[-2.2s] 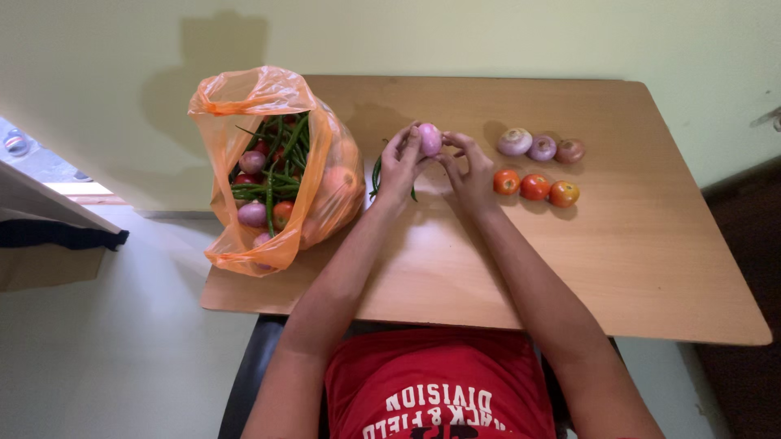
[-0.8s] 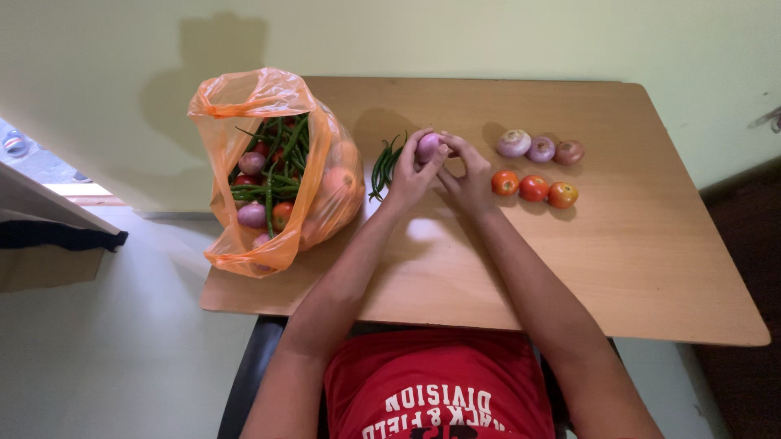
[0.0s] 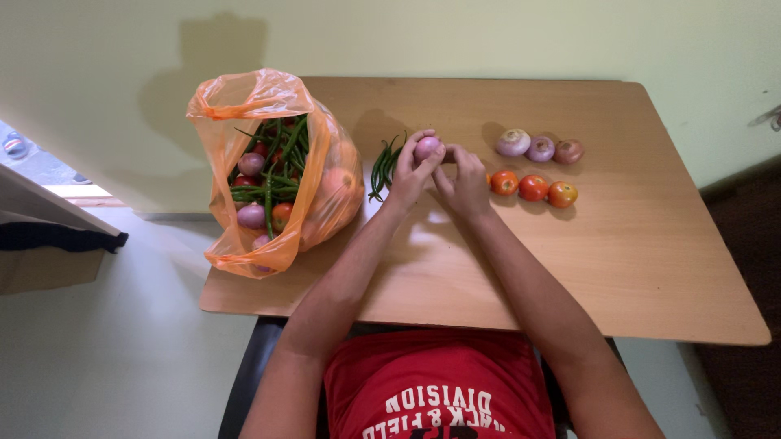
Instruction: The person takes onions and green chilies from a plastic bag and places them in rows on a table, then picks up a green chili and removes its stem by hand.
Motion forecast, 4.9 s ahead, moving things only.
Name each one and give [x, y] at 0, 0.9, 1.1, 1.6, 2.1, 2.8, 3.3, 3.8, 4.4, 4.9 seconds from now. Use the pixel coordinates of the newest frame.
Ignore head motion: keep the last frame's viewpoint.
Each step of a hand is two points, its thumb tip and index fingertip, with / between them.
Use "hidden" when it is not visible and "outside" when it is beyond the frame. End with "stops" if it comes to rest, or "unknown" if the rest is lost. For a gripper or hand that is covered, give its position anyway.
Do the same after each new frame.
small purple onion: [427, 149] [424, 149] [426, 151] [432, 158] [406, 159] [411, 156] [411, 150] [417, 144] [409, 145] [417, 151]
left hand: [438, 150]/[434, 135] [438, 151]/[426, 131] [441, 156]/[429, 134] [450, 163]/[443, 147] [419, 141]/[423, 155] [428, 147]/[423, 147] [429, 160]/[413, 135] [418, 142]/[416, 130] [424, 140]/[415, 129] [434, 150]/[426, 135]
right hand: [433, 165]/[440, 151] [429, 166]/[434, 138] [430, 168]/[439, 141] [442, 163]/[444, 162] [443, 152]/[439, 157] [441, 154]/[439, 157] [444, 151]/[441, 156] [444, 151]/[441, 152] [443, 152]/[440, 155] [445, 152]/[452, 134]

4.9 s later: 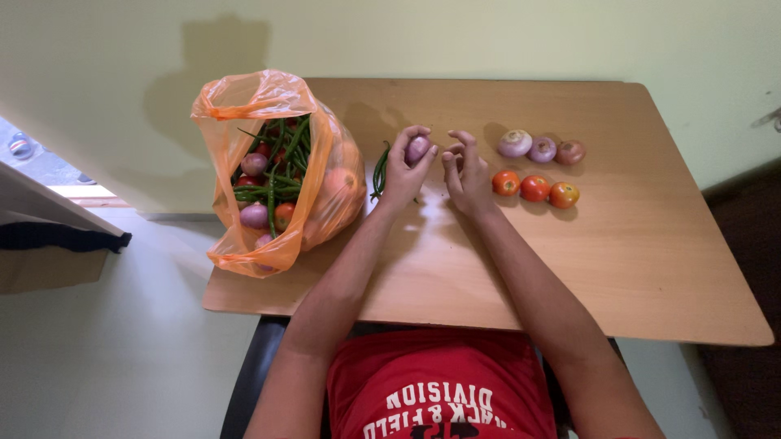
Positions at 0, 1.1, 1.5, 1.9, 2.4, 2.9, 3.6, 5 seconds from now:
small purple onion: [417, 150] [433, 164] [430, 165] [429, 166] [427, 166] [427, 162] [423, 163] [420, 151]
left hand: [435, 149]/[427, 134] [439, 174]/[450, 139] [441, 174]/[449, 141] [440, 175]/[451, 142] [436, 181]/[458, 148] [436, 178]/[460, 139] [434, 171]/[444, 129] [418, 164]/[457, 137]
right hand: [445, 151]/[453, 133] [476, 154]/[473, 146] [480, 151]/[478, 144] [480, 148]/[477, 145] [495, 143]/[489, 145] [494, 143]/[488, 145] [456, 146]/[478, 124] [468, 138]/[466, 134]

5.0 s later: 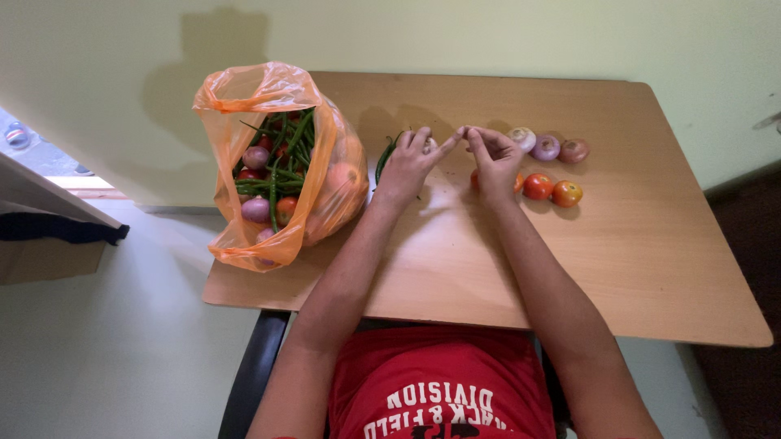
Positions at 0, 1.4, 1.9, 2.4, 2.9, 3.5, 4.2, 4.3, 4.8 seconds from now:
small purple onion: [423, 146] [428, 163] [426, 169] [427, 155] [419, 157] [424, 147] [421, 137] [422, 137] [428, 150]
left hand: [421, 159]/[461, 133] [445, 170]/[452, 137] [434, 176]/[460, 146] [436, 172]/[462, 138] [436, 164]/[440, 123] [427, 146]/[420, 129] [431, 139]/[424, 127] [427, 136]/[425, 126] [416, 131]/[427, 147]
right hand: [472, 134]/[470, 130] [499, 129]/[493, 113] [497, 131]/[494, 114] [498, 131]/[497, 113] [466, 138]/[470, 132] [461, 144]/[463, 144] [454, 148]/[465, 151] [460, 144]/[463, 151] [434, 166]/[432, 135]

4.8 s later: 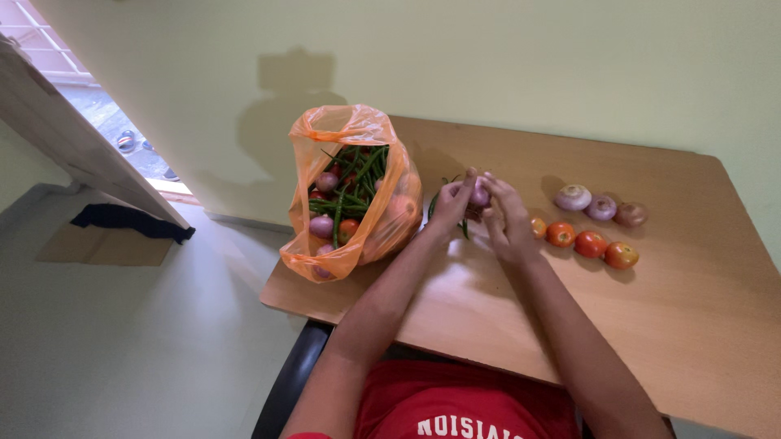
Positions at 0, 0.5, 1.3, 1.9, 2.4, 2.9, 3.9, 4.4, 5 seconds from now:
small purple onion: [478, 193] [476, 201] [482, 190] [561, 175] [549, 184] [539, 190] [537, 196] [540, 198] [544, 201]
left hand: [467, 174]/[475, 190] [470, 182]/[482, 194] [492, 191]/[486, 171] [491, 189]/[486, 187] [498, 219]/[500, 210] [496, 246]/[521, 221] [420, 165]/[423, 157] [344, 179]/[333, 172] [343, 190]/[344, 173]
right hand: [484, 207]/[485, 179] [476, 218]/[480, 186] [482, 214]/[485, 183] [542, 184]/[571, 162] [538, 196]/[555, 170] [532, 201]/[541, 181] [536, 193]/[539, 184] [495, 204]/[494, 200] [469, 215]/[471, 215]

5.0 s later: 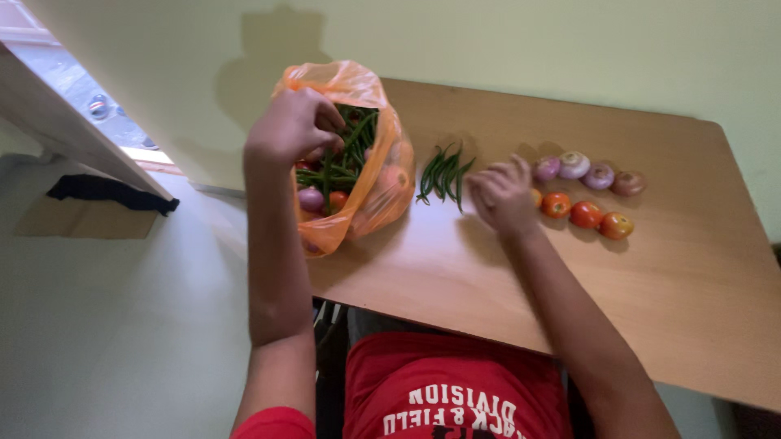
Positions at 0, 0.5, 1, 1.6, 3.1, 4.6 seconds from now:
long green chili: [327, 180] [516, 136] [504, 188] [462, 194] [447, 215] [455, 208]
left hand: [336, 153]/[337, 134] [478, 174]/[490, 159] [474, 223]/[470, 218] [472, 221]/[471, 211] [466, 231]/[469, 223] [459, 211]/[463, 208]
right hand: [468, 180]/[470, 181] [443, 239]/[445, 230] [484, 217]/[476, 204] [470, 226]/[465, 223] [472, 234]/[478, 219] [484, 226]/[477, 233]

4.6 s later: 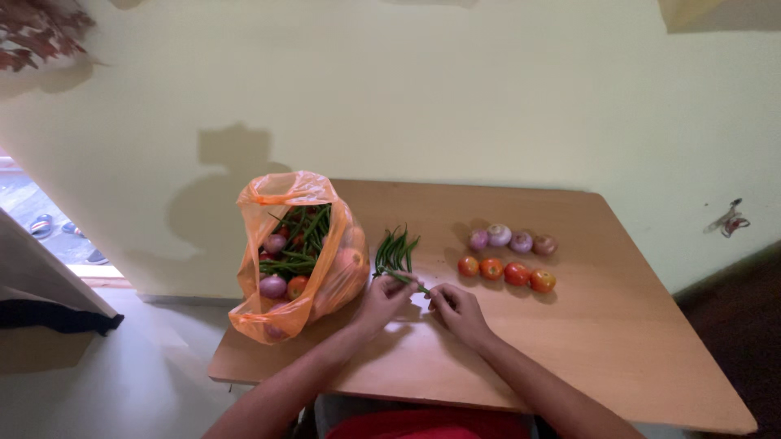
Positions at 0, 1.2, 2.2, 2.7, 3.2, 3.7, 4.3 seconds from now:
left hand: [410, 282]/[413, 279] [419, 299]/[422, 286] [421, 300]/[418, 285] [403, 275]/[407, 275] [417, 292]/[417, 277] [418, 295]/[421, 288] [381, 265]/[392, 265]

